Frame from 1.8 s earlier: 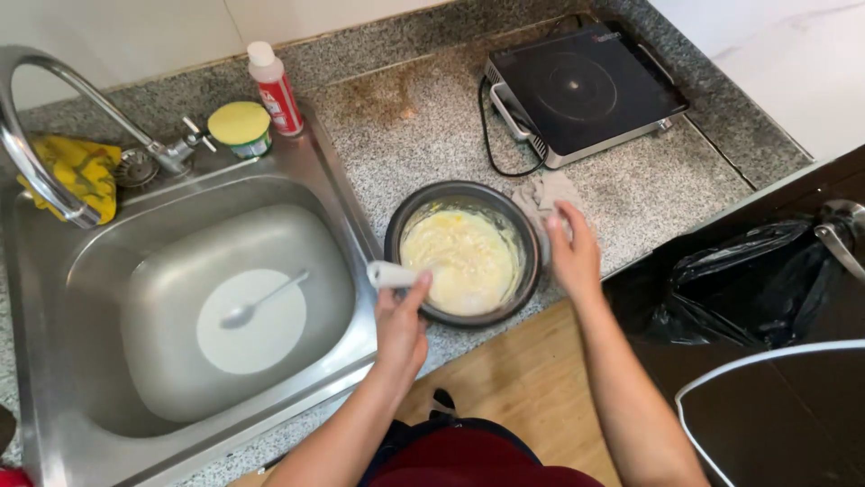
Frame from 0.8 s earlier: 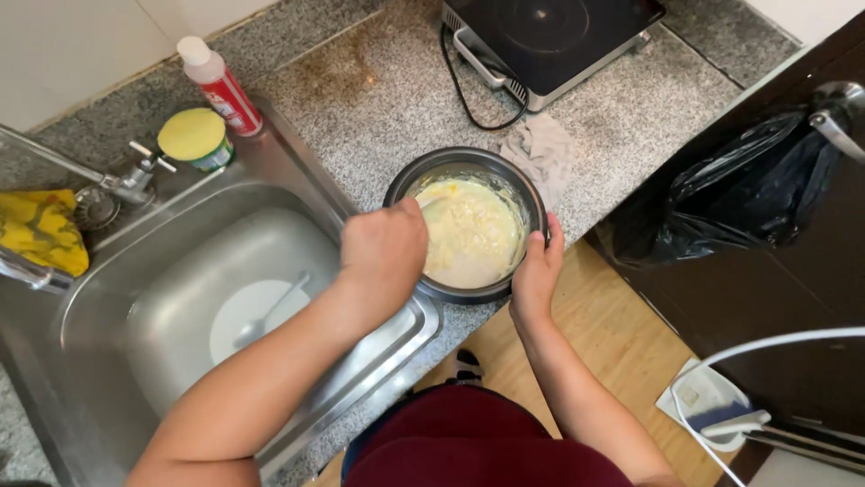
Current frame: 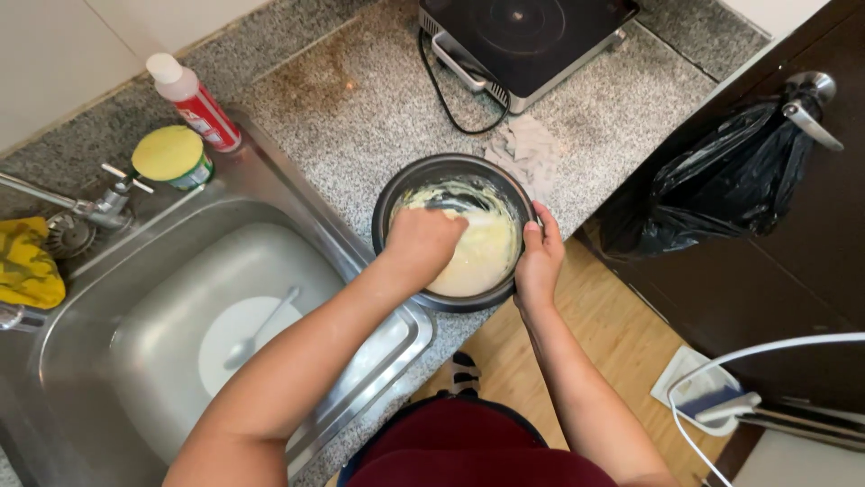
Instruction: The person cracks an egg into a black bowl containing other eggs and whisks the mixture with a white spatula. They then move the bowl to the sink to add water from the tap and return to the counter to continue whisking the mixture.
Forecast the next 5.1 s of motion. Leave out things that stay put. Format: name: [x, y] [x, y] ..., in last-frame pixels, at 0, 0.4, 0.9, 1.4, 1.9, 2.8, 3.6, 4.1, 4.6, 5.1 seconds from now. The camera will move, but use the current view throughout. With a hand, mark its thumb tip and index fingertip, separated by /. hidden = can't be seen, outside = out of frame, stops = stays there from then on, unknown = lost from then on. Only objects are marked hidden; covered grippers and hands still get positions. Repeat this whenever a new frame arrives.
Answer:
white plastic spatula: [462, 219] [432, 226] [460, 241] hidden hidden [455, 218] [450, 232] [440, 209] [443, 198] [438, 184]
left hand: [447, 232]/[450, 231] [398, 249]/[412, 243] [434, 241]/[456, 235] [455, 194]/[441, 191] [401, 218]/[400, 209] [440, 214]/[437, 211] [425, 253]/[424, 255] [417, 231]/[417, 236] [422, 217]/[422, 223] [417, 209]/[422, 209]
right hand: [531, 223]/[533, 202] [534, 221]/[535, 203] [533, 218]/[534, 201] [532, 217]/[534, 204] [532, 215]/[543, 217] [534, 219]/[543, 222] [534, 219]/[541, 221] [532, 218]/[539, 217] [531, 218]/[535, 211] [549, 219]/[533, 207]

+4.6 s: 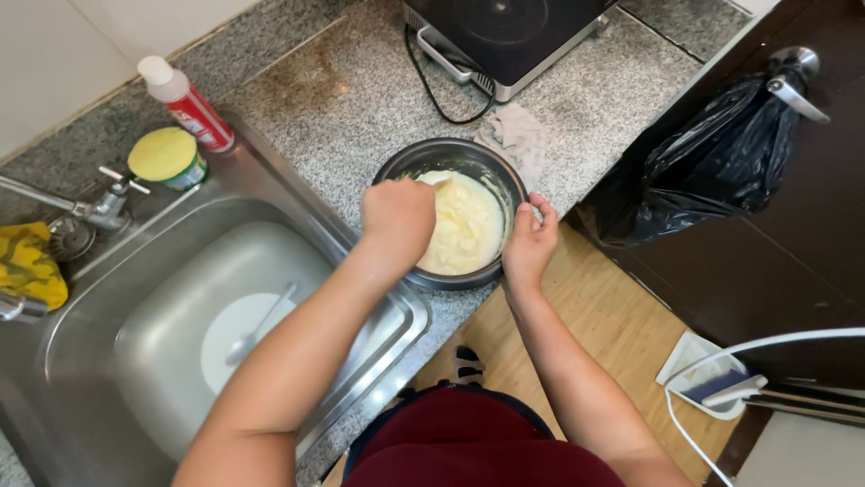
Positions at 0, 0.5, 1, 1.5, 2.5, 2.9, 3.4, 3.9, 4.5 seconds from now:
white plastic spatula: [437, 187] [431, 173] [465, 207] [450, 209] [422, 214] [442, 175] [486, 189] [474, 199] [461, 211]
left hand: [417, 206]/[417, 212] [411, 198]/[416, 198] [444, 220]/[446, 220] [403, 207]/[400, 203] [408, 187]/[399, 199] [417, 165]/[410, 178] [470, 201]/[460, 203] [404, 220]/[402, 220] [449, 197]/[440, 190]
right hand: [527, 204]/[531, 197] [544, 203]/[528, 193] [534, 203]/[531, 193] stops

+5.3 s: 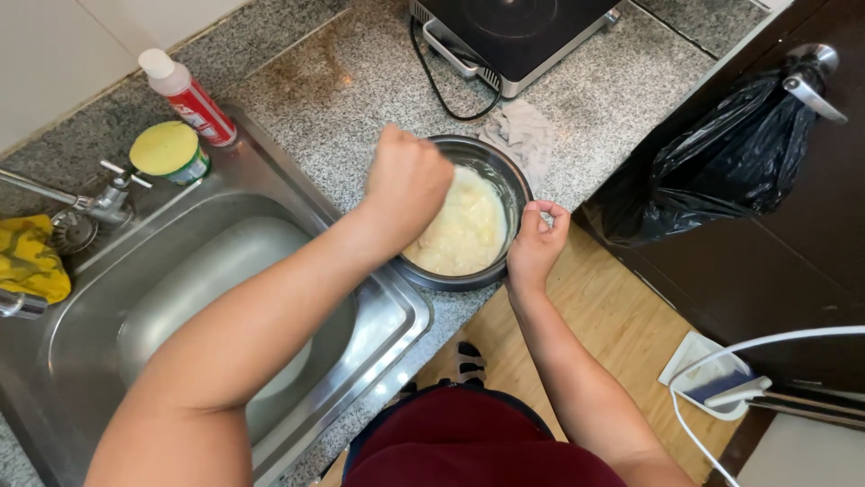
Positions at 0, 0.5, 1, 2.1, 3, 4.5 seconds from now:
white plastic spatula: [443, 212] [432, 211] [465, 235] [456, 232] [437, 240] [458, 201]
left hand: [426, 179]/[419, 188] [415, 216]/[406, 223] [443, 257]/[439, 255] [439, 219]/[438, 215] [425, 231]/[417, 218] [443, 222]/[442, 210]

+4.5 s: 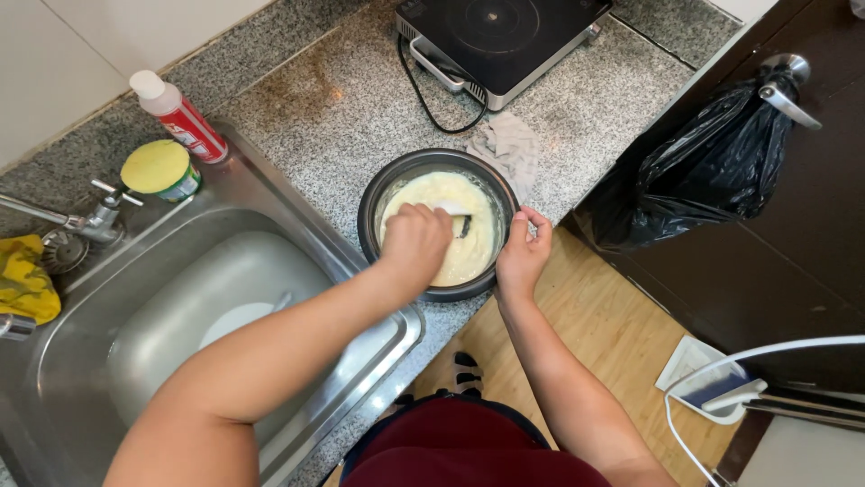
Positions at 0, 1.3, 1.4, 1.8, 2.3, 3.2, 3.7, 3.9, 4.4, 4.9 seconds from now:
white plastic spatula: [446, 211] [408, 247] [417, 276] [414, 195] [392, 248] [394, 220] [394, 206] [429, 209] hidden hidden
left hand: [431, 232]/[430, 220] [386, 259]/[383, 258] [400, 264]/[397, 258] [401, 217]/[400, 220] [365, 240]/[360, 245] [386, 245]/[380, 243] [394, 237]/[393, 240] [418, 229]/[418, 231] [419, 270]/[415, 274] [410, 264]/[405, 265]
right hand: [522, 214]/[522, 209] [514, 213]/[519, 215] [513, 213]/[518, 215] [515, 213]/[520, 216] [519, 213]/[523, 215] [517, 214]/[521, 215] [509, 198]/[511, 199] [507, 197]/[509, 197] [506, 194]/[510, 194] [496, 192]/[519, 171]

